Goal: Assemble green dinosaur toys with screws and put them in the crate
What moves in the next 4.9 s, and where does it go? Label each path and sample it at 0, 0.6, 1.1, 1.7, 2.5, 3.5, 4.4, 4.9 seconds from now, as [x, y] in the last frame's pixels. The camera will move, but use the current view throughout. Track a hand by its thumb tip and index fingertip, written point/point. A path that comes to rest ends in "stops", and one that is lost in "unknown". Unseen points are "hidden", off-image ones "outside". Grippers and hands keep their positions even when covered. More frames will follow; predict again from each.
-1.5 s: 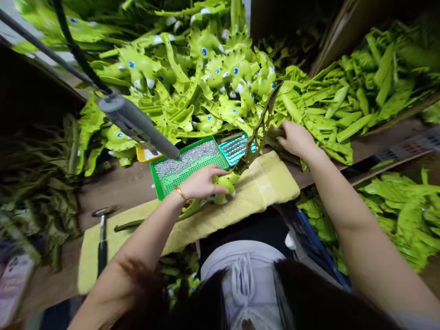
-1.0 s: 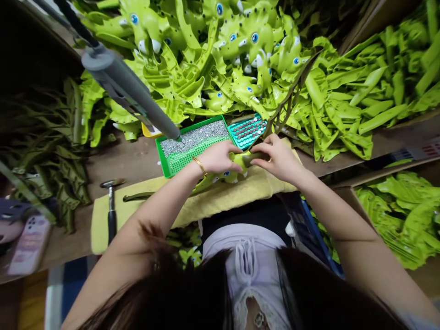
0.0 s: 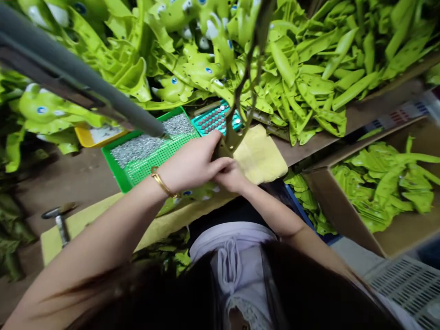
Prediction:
green dinosaur toy bow with olive limbs: [199, 191] [191, 183] [202, 187] [199, 195] [183, 186] [178, 203] [181, 201] [182, 202]
curved lime green shell half: hidden [256, 133] [251, 148] [242, 133] [237, 128] [233, 158] hidden hidden
curved lime green shell half: hidden hidden hidden hidden hidden [282, 109] [228, 167] [232, 156]
left hand: [230, 168]/[224, 153] [232, 139]/[226, 144] [237, 151]/[231, 149] [233, 159]/[231, 132] [227, 160]/[222, 132] [226, 175]/[225, 171] [228, 176]/[222, 176] [229, 179]/[223, 169]
right hand: [205, 179]/[212, 177] [274, 138]/[265, 137] [254, 141]/[248, 130] [251, 127]/[232, 122] [224, 148]/[227, 144] [299, 83]/[281, 93] [224, 178]/[220, 164] [223, 169]/[224, 168]

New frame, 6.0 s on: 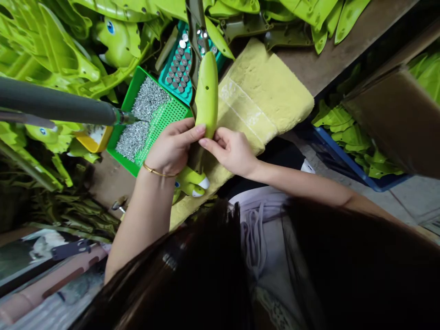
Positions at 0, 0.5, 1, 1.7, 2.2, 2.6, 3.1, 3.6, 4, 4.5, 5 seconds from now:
green dinosaur toy bow with olive limbs: [184, 182] [181, 186] [188, 197] [177, 199] [170, 203] stops
curved lime green shell half: [207, 94] [201, 99] [210, 147] [201, 157] [196, 166] stops
gray electric screwdriver: [55, 104] [55, 104] [55, 104] [55, 104] outside outside hidden outside outside hidden hidden
green perforated tray of screws: [146, 122] [146, 122] [146, 122] [146, 122] [153, 128] [159, 120] [147, 123] [146, 124] [145, 124] [145, 126] [144, 129]
left hand: [212, 127]/[208, 131] [210, 128]/[208, 134] [219, 116]/[213, 119] [215, 127]/[210, 128] [112, 163]/[103, 160] [117, 159]/[121, 159] [97, 167]/[100, 160] [100, 168]/[101, 162] [101, 166]/[101, 160] unknown
right hand: [196, 141]/[217, 147] [195, 134]/[215, 144] [199, 114]/[224, 127] [204, 117]/[218, 133] outside outside unknown

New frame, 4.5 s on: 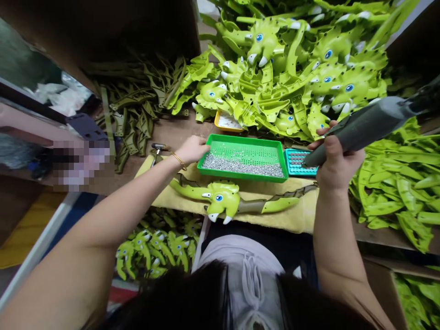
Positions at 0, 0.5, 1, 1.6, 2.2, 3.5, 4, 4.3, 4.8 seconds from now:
gray electric screwdriver: [357, 130] [355, 136] [329, 133] [271, 103] stops
right hand: [326, 137]/[328, 128] [326, 141]/[327, 131] [305, 141]/[308, 131] [249, 163]/[261, 143] [242, 162]/[238, 151] [237, 157]/[237, 142] [243, 160]/[244, 144] [245, 162]/[236, 157] [245, 160]/[238, 147]

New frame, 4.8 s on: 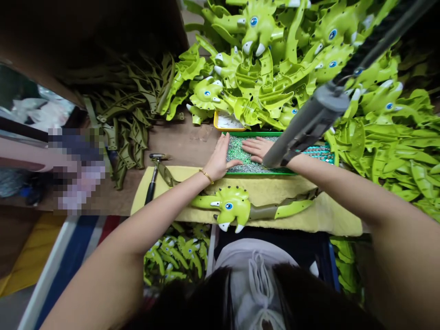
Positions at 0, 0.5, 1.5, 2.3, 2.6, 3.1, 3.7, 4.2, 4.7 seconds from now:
right hand: [250, 160]/[241, 147] [251, 160]/[241, 147] [238, 163]/[230, 154] [253, 161]/[250, 146] [247, 163]/[238, 152] [240, 163]/[231, 154] [255, 162]/[246, 157] [255, 176]/[247, 169] [236, 167]/[233, 164]

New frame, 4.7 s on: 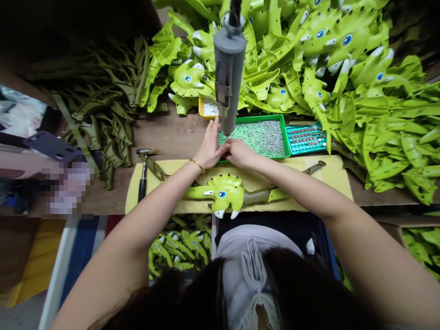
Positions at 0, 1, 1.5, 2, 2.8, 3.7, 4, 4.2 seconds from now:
left hand: [229, 147]/[222, 119] [224, 126]/[212, 130] [228, 125]/[220, 132] [228, 125]/[222, 131] stops
right hand: [226, 155]/[224, 152] [256, 150]/[255, 139] [257, 142]/[255, 137] [243, 145]/[237, 133] [231, 150]/[226, 131] [240, 149]/[233, 134] [232, 147]/[223, 144] [243, 144]/[237, 129]

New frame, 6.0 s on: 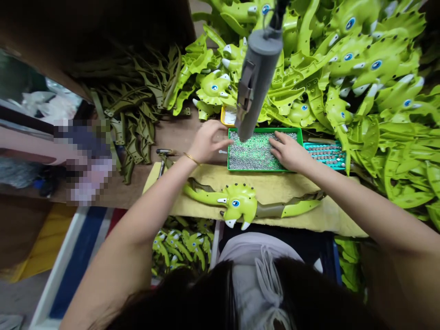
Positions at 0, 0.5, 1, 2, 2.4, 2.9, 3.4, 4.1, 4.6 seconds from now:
left hand: [231, 138]/[225, 132] [200, 140]/[200, 140] [223, 133]/[225, 135] [215, 139]/[216, 137] [214, 139]/[213, 137] [229, 138]/[226, 137] [230, 133]/[230, 139] stops
right hand: [267, 150]/[265, 139] [239, 161]/[234, 147] [232, 155]/[229, 139] [237, 171]/[235, 150] [268, 167]/[261, 158] [236, 163]/[234, 160] [256, 164]/[250, 160] [247, 163]/[241, 160] [236, 171]/[233, 157]

